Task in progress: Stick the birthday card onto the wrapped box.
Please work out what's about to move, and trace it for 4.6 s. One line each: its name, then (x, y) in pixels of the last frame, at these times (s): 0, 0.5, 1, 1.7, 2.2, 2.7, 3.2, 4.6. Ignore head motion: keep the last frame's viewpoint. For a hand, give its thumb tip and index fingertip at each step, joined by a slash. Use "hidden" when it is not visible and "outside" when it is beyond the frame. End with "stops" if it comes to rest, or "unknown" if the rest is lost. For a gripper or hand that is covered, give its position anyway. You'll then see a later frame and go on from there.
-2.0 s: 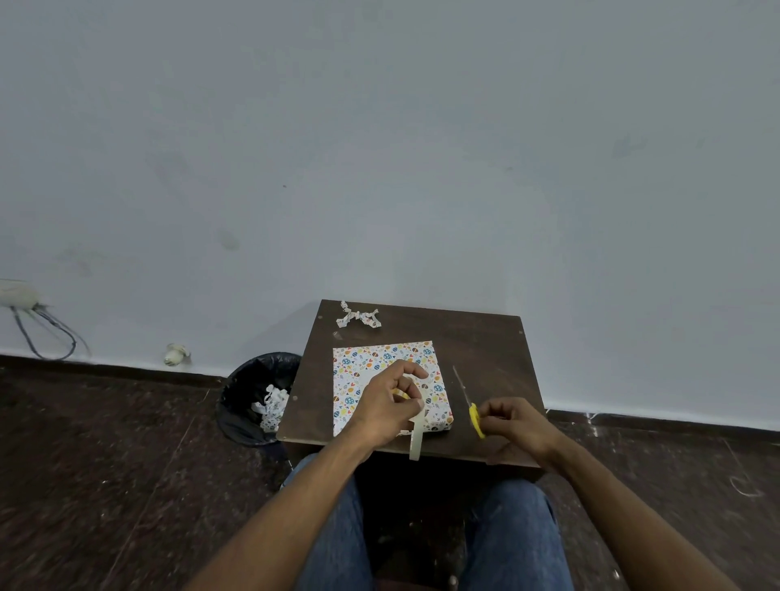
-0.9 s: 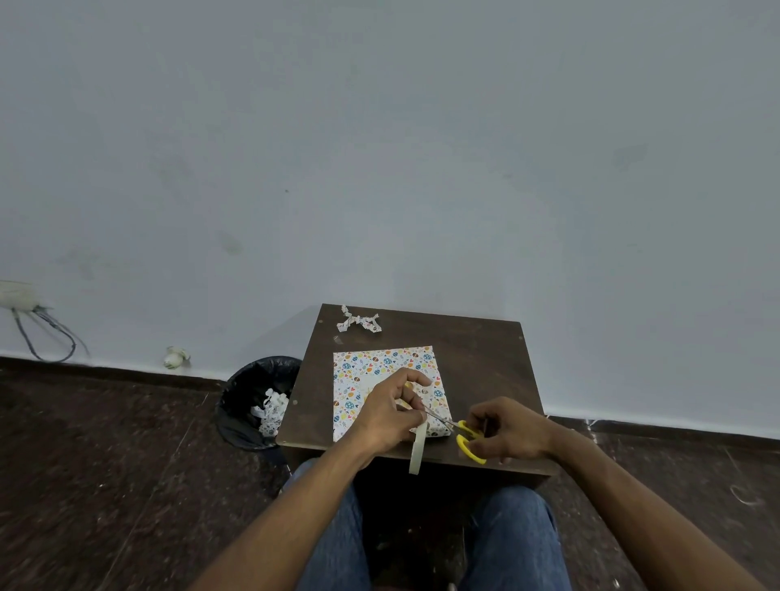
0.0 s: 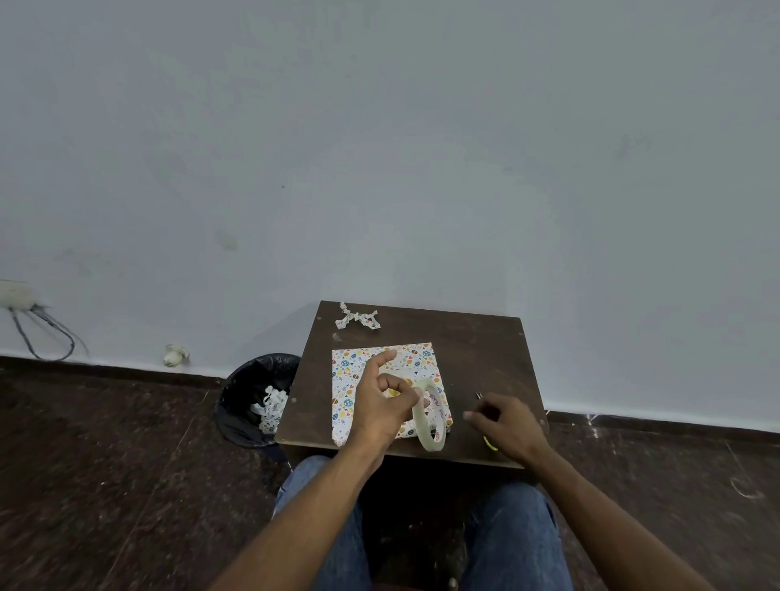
roll of clear tape: (429, 417) (424, 393) (493, 380) stops
left hand: (417, 391)/(398, 354) (411, 398)/(390, 348) (398, 419)/(409, 381) (393, 421)/(406, 383) (376, 417)/(391, 381) (349, 427)/(366, 407) stops
right hand: (465, 415)/(476, 425) (418, 419)/(429, 424) (484, 394)/(487, 389) (404, 390)/(404, 402) (399, 397)/(399, 413) (376, 418)/(380, 420) (369, 418)/(371, 419) (365, 418)/(368, 424)

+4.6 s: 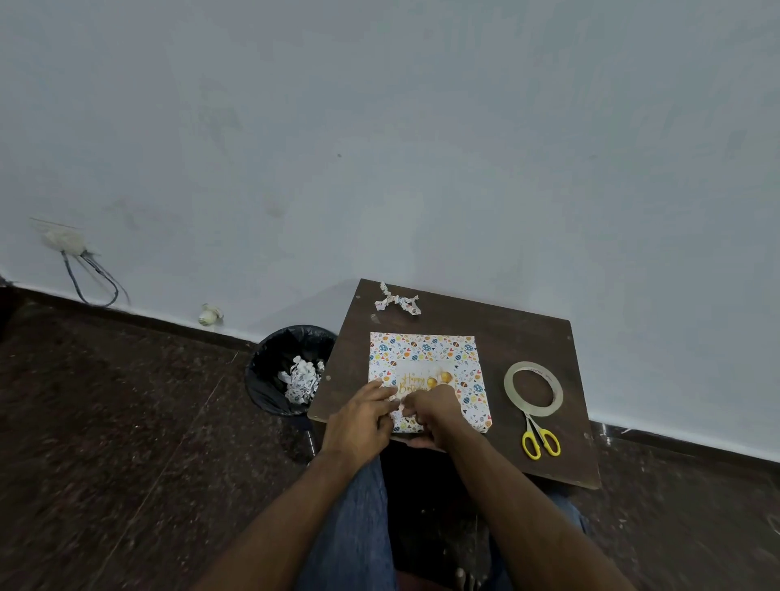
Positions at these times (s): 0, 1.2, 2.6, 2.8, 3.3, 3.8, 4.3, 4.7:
wrapped box with birthday card: (427, 381) (427, 381) (420, 387) (415, 386) (414, 392) (419, 390) stops
left hand: (384, 413)/(400, 399) (395, 414)/(403, 399) (359, 381)/(351, 352) (368, 389)/(335, 369) (369, 367)/(376, 349) (384, 389)/(371, 364) (374, 375)/(382, 349) (405, 409)/(418, 389)
right hand: (400, 407)/(403, 414) (452, 431)/(458, 410) (444, 444)/(444, 432) (466, 392)/(473, 365) (436, 426)/(460, 390) (461, 395)/(470, 363) (455, 423)/(465, 403) (515, 404)/(520, 399)

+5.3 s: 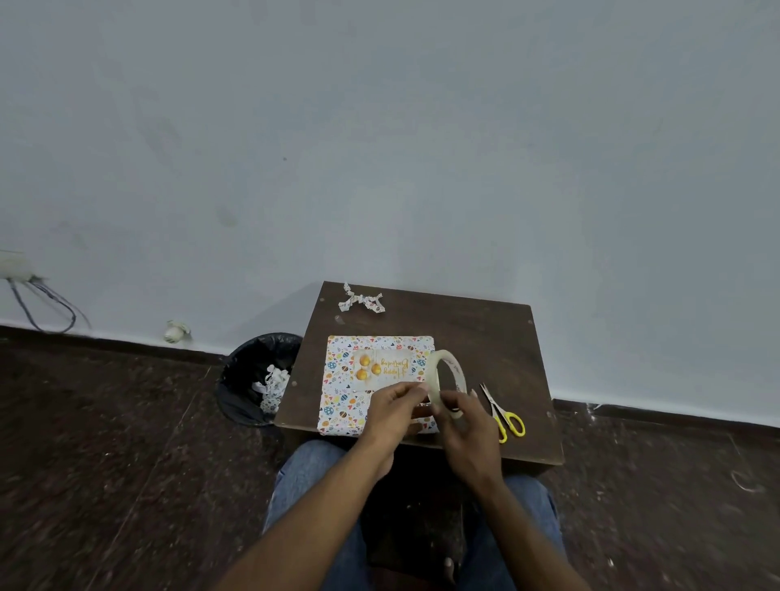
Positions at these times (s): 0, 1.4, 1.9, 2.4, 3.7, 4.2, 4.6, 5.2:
yellow-handled scissors: (502, 416) (502, 416) (502, 416) (498, 413) (464, 418) (468, 421) (487, 437) (496, 413)
roll of clear tape: (446, 381) (452, 412) (444, 412) (441, 417) (432, 433) (433, 435) (434, 432) (439, 417)
left hand: (427, 388)/(436, 390) (451, 403)/(446, 404) (435, 395)/(434, 372) (436, 398)/(436, 371) (433, 399)/(435, 377) (433, 401)/(435, 377) (431, 398)/(432, 373) (433, 387)/(423, 362)
right hand: (433, 409)/(434, 403) (440, 414)/(445, 390) (447, 438)/(452, 389) (496, 426)/(517, 430) (470, 429)/(490, 424) (471, 432)/(489, 426) (491, 449)/(504, 445) (498, 430)/(507, 438)

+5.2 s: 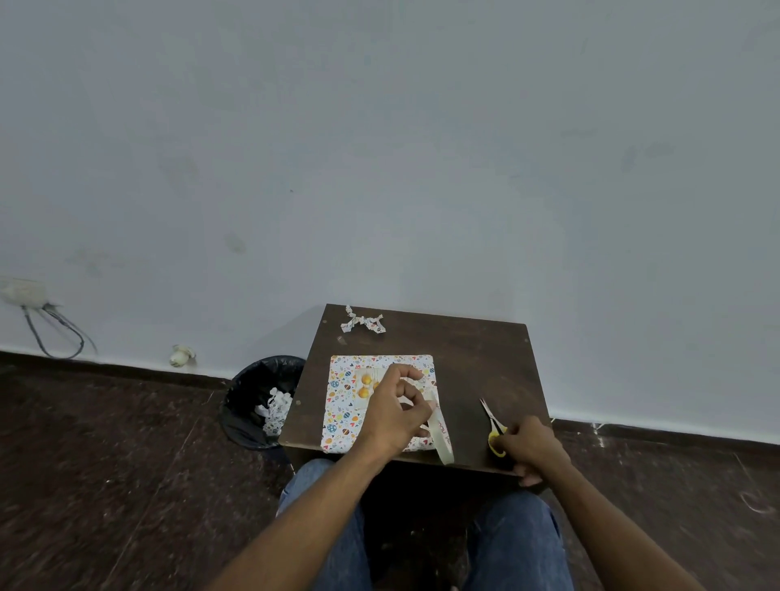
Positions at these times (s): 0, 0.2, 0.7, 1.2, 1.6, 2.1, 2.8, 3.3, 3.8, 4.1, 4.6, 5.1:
roll of clear tape: (439, 430) (437, 418) (451, 400) (490, 399) stops
left hand: (433, 401)/(422, 378) (424, 399)/(413, 367) (425, 403)/(412, 364) (403, 419)/(411, 386) (411, 426)/(420, 394) (395, 416)/(399, 380) (397, 440)/(390, 396) (397, 442)/(390, 397) (395, 443)/(389, 396) (395, 443)/(389, 397) (384, 427)/(379, 399) (355, 411)/(340, 383)
right hand: (498, 445)/(507, 453) (457, 426)/(462, 426) (437, 428)/(453, 437) (477, 420)/(482, 405) (421, 383)/(419, 399) (428, 408)/(429, 418) (402, 408)/(404, 412) (403, 411)/(403, 418) (401, 406)/(408, 421) (404, 411)/(418, 429) (423, 416)/(429, 434) (428, 418)/(436, 409)

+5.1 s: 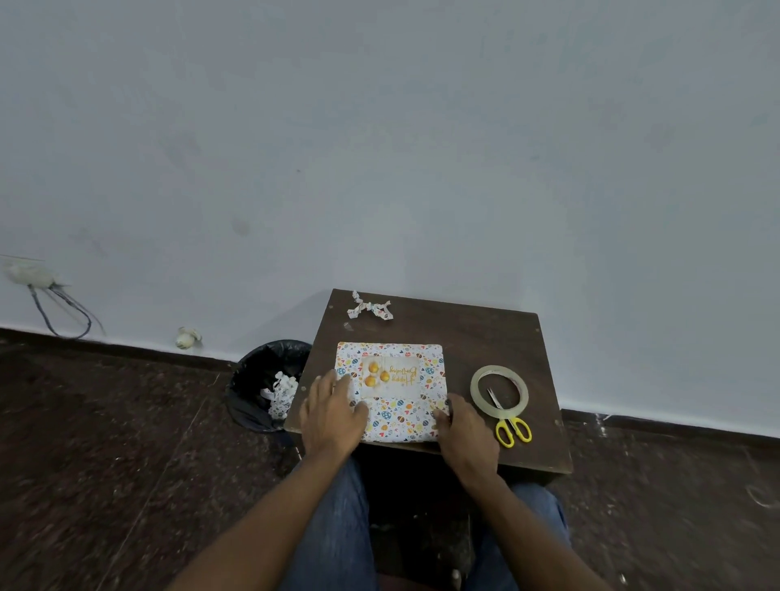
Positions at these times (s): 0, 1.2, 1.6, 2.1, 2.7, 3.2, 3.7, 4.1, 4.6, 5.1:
roll of clear tape: (500, 391) (500, 391) (500, 391) (500, 391) (500, 391) (500, 391) (500, 391) (500, 391) (495, 387) (448, 404)
left hand: (362, 399)/(346, 369) (415, 373)/(411, 352) (413, 372)/(415, 353) (418, 372)/(414, 355) (374, 402)/(371, 375) (380, 422)/(369, 413) (382, 423)/(362, 407) (380, 421)/(380, 400) (381, 423)/(387, 414) (431, 399)/(436, 408)
right hand: (435, 407)/(444, 398) (438, 406)/(447, 400) (436, 407)/(445, 400) (437, 406)/(446, 400) (439, 406)/(448, 401) (439, 406)/(448, 401) (438, 406)/(447, 400) (443, 408)/(448, 401) (493, 411)/(491, 404) (441, 433)/(442, 425)

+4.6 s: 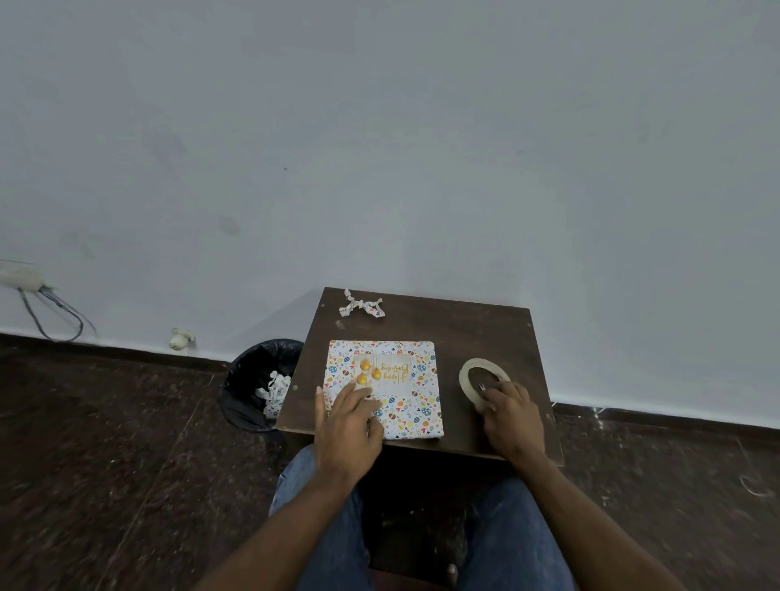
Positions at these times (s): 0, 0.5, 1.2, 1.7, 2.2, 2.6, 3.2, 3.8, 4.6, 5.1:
yellow-handled scissors: (500, 415) (500, 415) (500, 415) (500, 415) (496, 413) (491, 418) (486, 421) (470, 417) (489, 420) (488, 418)
roll of clear tape: (485, 383) (437, 401) (447, 402) (435, 393) (441, 409) (441, 410) (431, 431) (433, 436) (431, 434) (432, 417)
left hand: (372, 421)/(378, 412) (420, 396)/(426, 405) (431, 393)/(425, 400) (439, 398)/(426, 376) (434, 397)/(431, 371) (435, 397)/(433, 370) (433, 402)/(433, 376) (437, 408)/(439, 379) (434, 403)/(434, 372) (431, 384)/(420, 355)
right hand: (484, 406)/(482, 400) (431, 430)/(432, 422) (443, 414)/(439, 417) (435, 410)/(429, 410) (494, 422)/(499, 424) (490, 427)/(509, 436) (494, 436)/(501, 433) (474, 430)/(494, 428) (493, 430)/(519, 444) (492, 431)/(501, 438)

